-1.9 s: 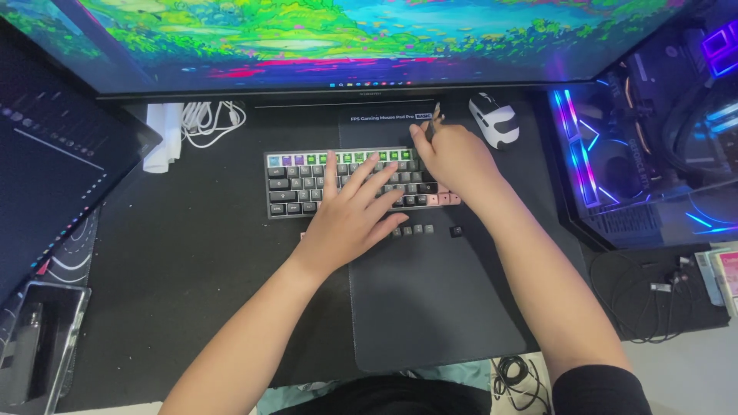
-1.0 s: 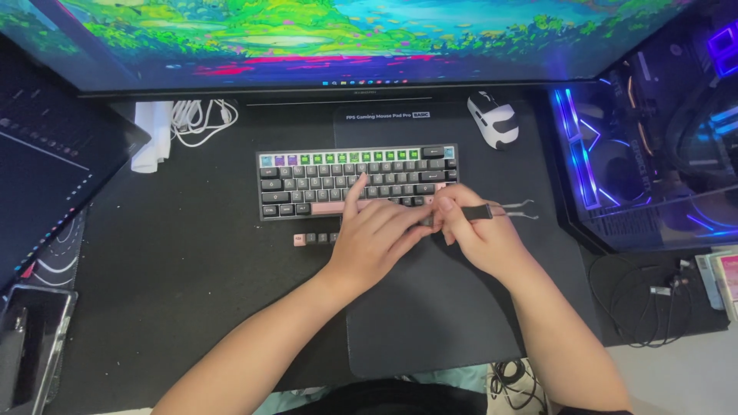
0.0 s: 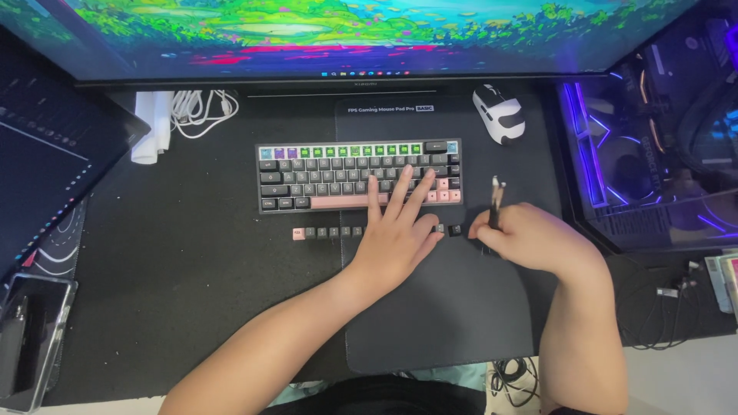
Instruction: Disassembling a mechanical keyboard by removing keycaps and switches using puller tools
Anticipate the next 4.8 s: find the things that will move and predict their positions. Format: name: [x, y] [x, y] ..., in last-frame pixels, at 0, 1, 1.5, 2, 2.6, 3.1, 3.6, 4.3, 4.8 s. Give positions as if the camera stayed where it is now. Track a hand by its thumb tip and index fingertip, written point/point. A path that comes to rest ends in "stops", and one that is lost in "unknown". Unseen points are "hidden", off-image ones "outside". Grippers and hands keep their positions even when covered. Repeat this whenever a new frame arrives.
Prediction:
wire keycap puller: [495, 212] [481, 210] [483, 213] [481, 216] [486, 215] [492, 188] [389, 170] [255, 147] [254, 138]
left hand: [442, 232]/[432, 223] [439, 232]/[431, 219] [439, 232]/[431, 220] [438, 231]/[429, 218] [439, 234]/[430, 218] [277, 183]/[276, 166] [237, 184]/[239, 169] [243, 182]/[244, 170] [259, 179]/[257, 167]
right hand: [479, 228]/[484, 248] [467, 224]/[475, 251] [471, 230]/[467, 250] [471, 236]/[457, 245] [468, 234]/[452, 237] [458, 186]/[445, 195] [318, 163]/[308, 164] [258, 157]/[270, 160] [256, 152]/[270, 151]

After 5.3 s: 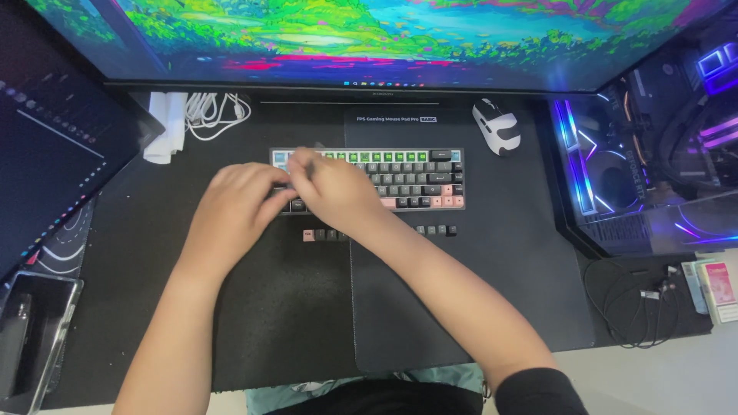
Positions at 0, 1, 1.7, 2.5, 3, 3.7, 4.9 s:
wire keycap puller: [310, 164] [458, 214] [452, 208] [313, 153] [296, 122] [409, 230] [408, 246]
gray keycap: [299, 165] [299, 165] [299, 165] hidden hidden [364, 238] [325, 244]
left hand: [289, 194]/[290, 178] [299, 252]/[299, 243] [299, 245]/[294, 232] [272, 179]/[271, 170] [288, 185]/[282, 164] [357, 245]/[365, 227] [330, 258]/[330, 243]
right hand: [294, 159]/[299, 173] [427, 196]/[414, 199] [415, 195]/[413, 192] [301, 156]/[303, 161] [288, 136]/[299, 150] [373, 218]/[367, 227] [374, 234]/[364, 230]

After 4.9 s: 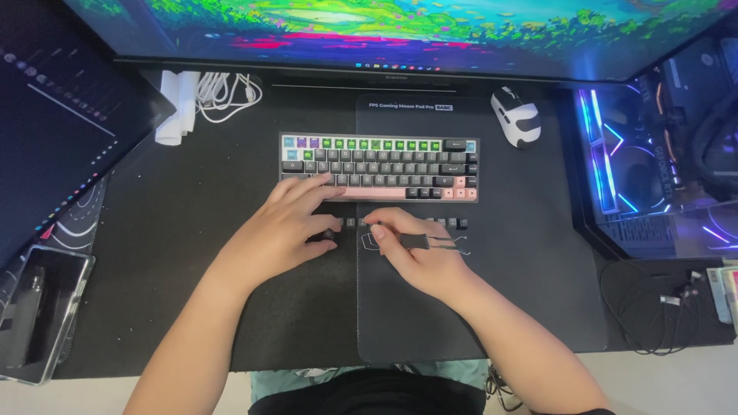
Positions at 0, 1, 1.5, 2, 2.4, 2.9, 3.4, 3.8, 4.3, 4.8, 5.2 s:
wire keycap puller: [413, 241] [418, 226] [408, 206] [340, 143] [307, 149] [363, 179] [409, 231] [410, 231] [426, 205] [437, 200] [436, 199]
gray keycap: [321, 154] [321, 154] [321, 154] hidden hidden hidden [369, 232] [368, 232] [341, 224] [338, 235] [339, 234]
left hand: [333, 249]/[333, 234] [328, 246]/[331, 237] [317, 215]/[320, 199] [301, 185]/[298, 166] [299, 186]/[295, 167] [332, 208]/[331, 191] [358, 239]/[366, 226] [356, 241]/[365, 226] [345, 234]/[347, 219] [334, 246]/[335, 232] [337, 243]/[338, 229]
right hand: [378, 226]/[368, 223] [381, 217]/[376, 223] [380, 198]/[375, 200] [324, 142]/[326, 147] [309, 149]/[315, 148] [328, 175]/[338, 198] [373, 217]/[366, 223] [372, 219]/[369, 205] [394, 192]/[382, 187] [408, 186]/[393, 183] [410, 185]/[394, 181]

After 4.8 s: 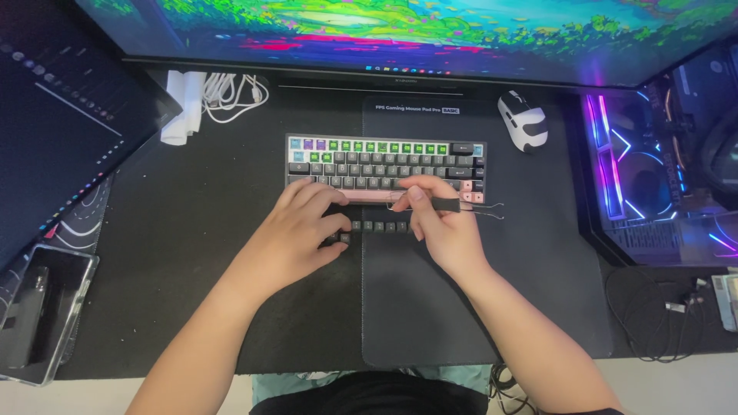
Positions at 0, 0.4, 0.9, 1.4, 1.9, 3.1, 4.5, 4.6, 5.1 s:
wire keycap puller: [445, 204] [444, 203] [457, 205] [400, 189] [351, 157] [438, 225] [444, 232] stops
gray keycap: [340, 157] [340, 157] [340, 157] [340, 157] hidden [386, 242] [357, 241] stops
left hand: [340, 248]/[341, 235] [342, 245]/[344, 231] [336, 228]/[338, 213] [317, 194]/[316, 168] [317, 187]/[312, 161] [381, 252]/[387, 235] [356, 252]/[356, 239] [354, 251]/[356, 236] [348, 250]/[349, 238]
right hand: [416, 189]/[400, 186] [417, 189]/[402, 184] [451, 183]/[419, 183] [375, 182]/[372, 171] [337, 154]/[339, 155] [407, 214]/[386, 233] [411, 218]/[391, 218] stops

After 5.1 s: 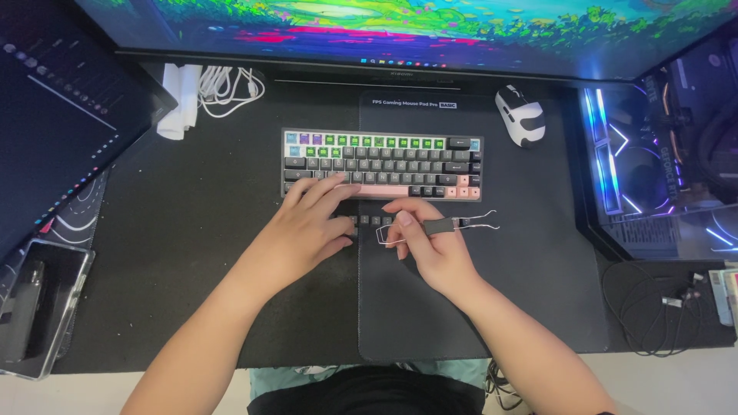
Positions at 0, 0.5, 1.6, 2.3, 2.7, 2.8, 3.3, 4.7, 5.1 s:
wire keycap puller: [438, 226] [437, 227] [381, 149] [343, 134] [363, 112] [369, 118] [438, 229] [432, 228] [446, 224]
gray keycap: [349, 152] [349, 152] [349, 152] [346, 153] [345, 153] [344, 156] [388, 234] [378, 230] [369, 235]
left hand: [344, 243]/[346, 232] [345, 243]/[344, 231] [299, 178]/[295, 156] [303, 181]/[297, 152] [307, 184]/[302, 150] [312, 187]/[309, 153] [379, 248]/[376, 227] [374, 242]/[376, 226] [366, 244]/[366, 230]
right hand: [404, 213]/[387, 212] [403, 216]/[386, 214] [362, 146]/[358, 149] [337, 140]/[343, 153] [343, 122]/[351, 147] [343, 124]/[350, 160] [405, 210]/[390, 229] [395, 218]/[391, 204] [408, 209]/[403, 199]

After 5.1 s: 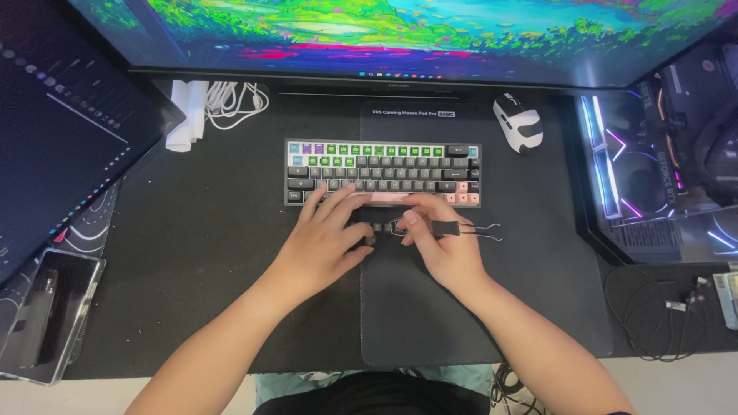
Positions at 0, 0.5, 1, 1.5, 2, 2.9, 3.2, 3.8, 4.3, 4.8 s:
wire keycap puller: [445, 228] [443, 229] [452, 224] [424, 199] [375, 150] [357, 131] [376, 126] [430, 225] [431, 241] [433, 238]
gray keycap: [362, 161] [362, 161] [362, 161] [362, 161] hidden hidden [358, 164] [380, 230] [383, 231] [386, 232]
left hand: [368, 249]/[368, 235] [365, 249]/[369, 235] [362, 247]/[369, 233] [353, 227]/[354, 207] [333, 209]/[334, 188] [334, 210]/[333, 191] [335, 209]/[334, 189] [376, 241]/[379, 218] [379, 250]/[391, 237] [381, 249]/[384, 226]
right hand: [408, 214]/[403, 204] [407, 216]/[402, 204] [433, 203]/[407, 206] [396, 191]/[391, 188] [362, 148]/[366, 153] [352, 144]/[363, 152] [354, 131]/[364, 160] [394, 206]/[383, 229] [399, 225]/[388, 227] [400, 223]/[387, 210]

